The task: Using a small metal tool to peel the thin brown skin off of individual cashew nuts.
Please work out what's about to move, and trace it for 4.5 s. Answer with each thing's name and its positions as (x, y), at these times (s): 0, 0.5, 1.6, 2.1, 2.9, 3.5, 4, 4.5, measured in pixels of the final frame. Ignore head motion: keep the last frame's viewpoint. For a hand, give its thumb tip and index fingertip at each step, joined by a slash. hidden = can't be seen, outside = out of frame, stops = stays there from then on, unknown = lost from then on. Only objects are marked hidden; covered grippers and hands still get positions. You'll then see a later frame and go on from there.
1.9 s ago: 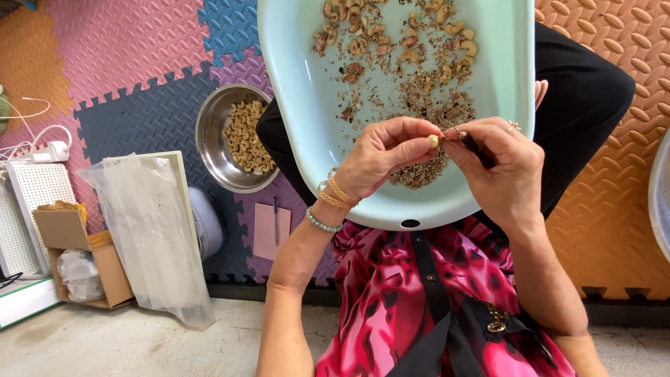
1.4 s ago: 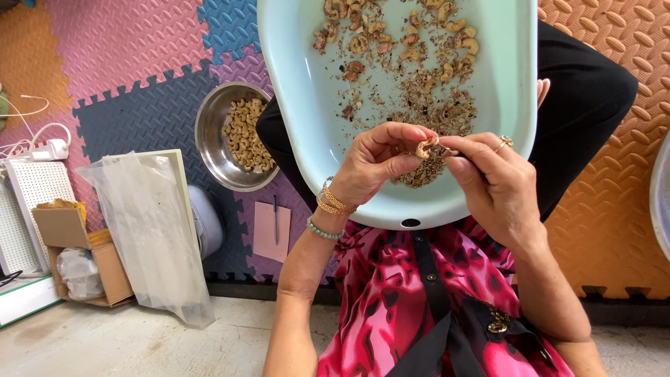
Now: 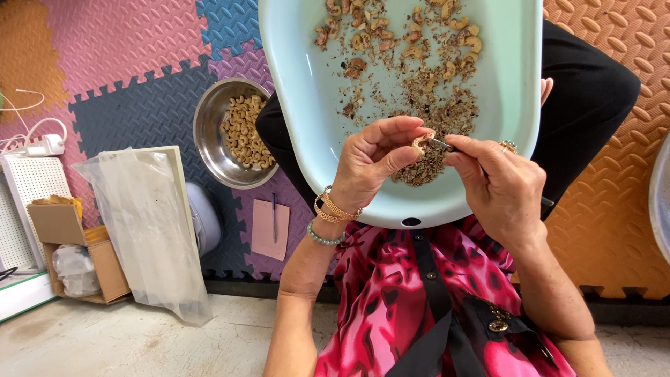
cashew nut: (422, 142) (420, 144) (413, 137) (415, 140) (414, 141) (410, 139) (402, 133) (408, 133)
left hand: (414, 151)/(415, 120) (414, 158)/(413, 127) (407, 150)/(410, 124) (409, 154)/(411, 127) (407, 155)/(405, 134) (402, 150)/(400, 132) (393, 141)/(396, 121) (398, 144)/(398, 123)
right hand: (456, 151)/(451, 141) (449, 152)/(443, 144) (443, 147)/(436, 138) (441, 154)/(432, 145) (435, 156)/(426, 147) (429, 147)/(423, 139) (441, 146)/(429, 138) (432, 152)/(424, 141)

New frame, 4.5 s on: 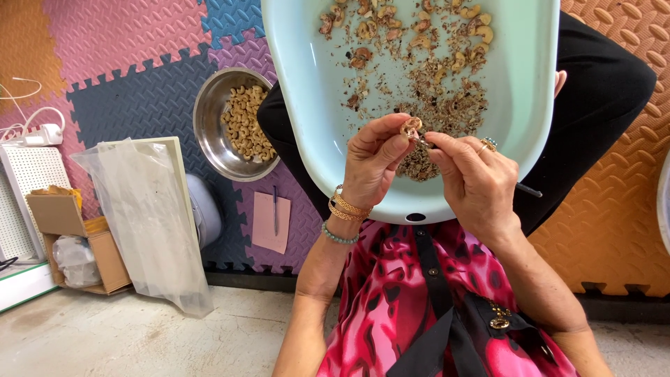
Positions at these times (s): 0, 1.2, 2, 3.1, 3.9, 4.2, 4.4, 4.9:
cashew nut: (411, 128) (411, 125) (422, 133) (422, 141) (412, 132) stops
small metal peeling knife: (474, 164) (478, 154) (466, 144) (462, 152) (468, 173) stops
left hand: (402, 138)/(401, 117) (401, 136)/(401, 123) (414, 144)/(412, 126) (411, 145)/(417, 128) (409, 144)/(404, 126) (407, 142)/(402, 126) stops
right hand: (437, 148)/(428, 136) (435, 135)/(428, 123) (440, 132)/(442, 128) (430, 150)/(431, 142) (440, 156)/(430, 138) stops

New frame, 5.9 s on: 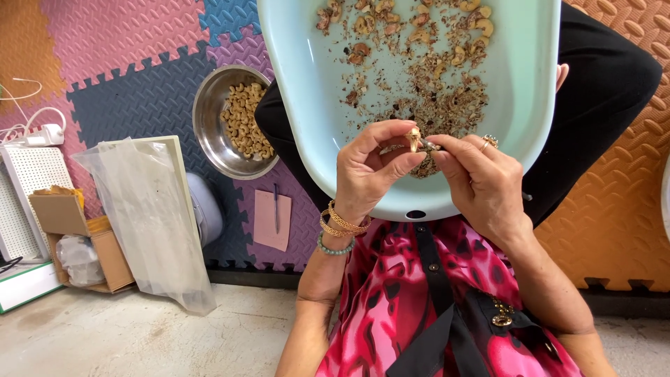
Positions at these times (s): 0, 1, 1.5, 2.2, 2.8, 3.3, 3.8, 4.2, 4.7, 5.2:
cashew nut: (415, 138) (409, 150) (409, 146) (412, 148) (411, 145) (410, 143) (407, 143) (407, 144) (405, 143) (401, 140)
small metal peeling knife: (469, 168) (488, 165) (481, 166) (484, 167) (482, 166) (480, 167) (472, 165) (470, 166) (472, 169) (465, 168)
left hand: (423, 160)/(410, 127) (411, 171)/(405, 139) (414, 167)/(407, 134) (417, 167)/(411, 134) (415, 163)/(409, 131) (415, 163)/(405, 132) (409, 162)/(400, 133) (412, 164)/(402, 131) (410, 163)/(399, 132) (401, 156)/(396, 129)
right hand: (441, 149)/(430, 138) (439, 151)/(431, 143) (443, 154)/(440, 146) (444, 151)/(440, 147) (446, 150)/(443, 141) (438, 150)/(439, 144) stops

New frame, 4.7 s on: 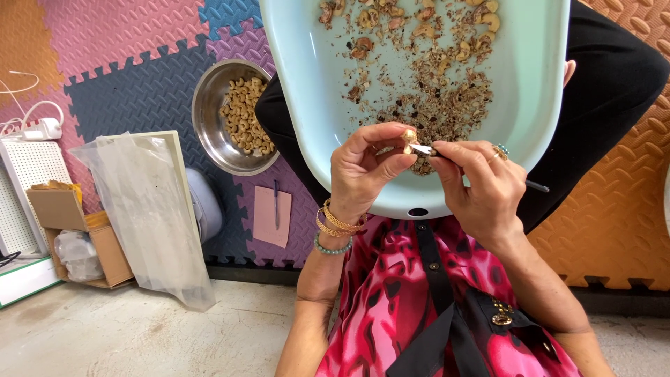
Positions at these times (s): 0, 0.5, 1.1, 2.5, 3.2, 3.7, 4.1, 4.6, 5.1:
cashew nut: (408, 140) (404, 137) (419, 151) (413, 149) (413, 141) (423, 158) (410, 144) (423, 155) (414, 155)
small metal peeling knife: (476, 168) (469, 167) (486, 152) (482, 165) (483, 172) (482, 159) (469, 165) (460, 159) (457, 166)
left hand: (412, 160)/(402, 129) (403, 154)/(399, 125) (409, 157)/(411, 135) (409, 153)/(405, 143) (406, 150)/(402, 142) (416, 165)/(412, 156) (397, 150)/(401, 143) (407, 155)/(417, 149) (402, 156)/(410, 140)
right hand: (437, 152)/(437, 143) (437, 150)/(438, 143) (447, 133)/(449, 127) (436, 146)/(435, 139) (439, 155)/(438, 149) (442, 140)/(443, 134) (441, 149)/(439, 148) (424, 156)/(424, 145) (420, 160)/(428, 155)

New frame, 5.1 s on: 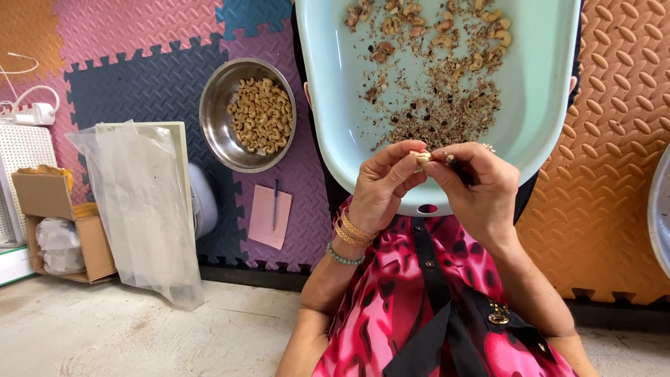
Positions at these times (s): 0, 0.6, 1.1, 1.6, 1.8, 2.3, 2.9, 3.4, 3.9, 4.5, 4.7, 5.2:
cashew nut: (423, 157) (417, 156) (418, 155) (415, 152) (417, 153) (420, 151) (417, 153) (349, 138) hidden hidden hidden hidden
small metal peeling knife: (464, 169) (458, 183) (473, 181) (481, 181) (484, 175) (485, 182) (480, 182) (517, 160) (531, 137) (529, 136) (528, 134) (486, 152)
left hand: (411, 157)/(419, 143) (409, 160)/(418, 137) (407, 163)/(416, 138) (410, 165)/(410, 143) (415, 165)/(408, 140) (419, 166)/(406, 152) (414, 164)/(397, 156) (351, 147)/(345, 127) (323, 83)/(314, 63) (477, 59)/(484, 43) (467, 63)/(478, 48) (435, 132)/(446, 111)
right hand: (429, 161)/(437, 156) (424, 167)/(427, 162) (439, 168)/(431, 153) (442, 163)/(432, 151) (447, 155)/(440, 144) (447, 162)/(437, 150) (442, 165)/(435, 154) (482, 133)/(476, 120) (511, 127)/(510, 113) (515, 128)/(510, 115) (515, 127)/(511, 114) (467, 138)/(458, 126)

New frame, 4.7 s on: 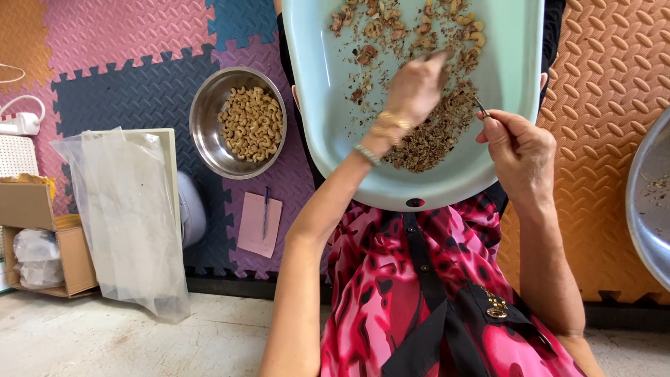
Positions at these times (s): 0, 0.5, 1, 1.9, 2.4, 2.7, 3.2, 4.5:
small metal peeling knife: (500, 131) (461, 145) (459, 141) (456, 147) (451, 144) (449, 153) (454, 169) (469, 168)
cashew nut: hidden (426, 118) (423, 117) (422, 137) (418, 135) (410, 137) (406, 149) (406, 149)
left hand: (443, 69)/(452, 55) (413, 126)/(422, 107) (418, 133)/(426, 107) (422, 154)/(423, 125) (417, 153)/(421, 128) (407, 150)/(411, 126) (406, 167)/(406, 137) (398, 165)/(400, 138)
right hand: (488, 124)/(484, 112) (442, 133)/(434, 121) (443, 137)/(436, 119) (436, 146)/(439, 130) (434, 146)/(436, 130) (432, 151)/(425, 135) (432, 161)/(425, 144) (438, 160)/(433, 143)

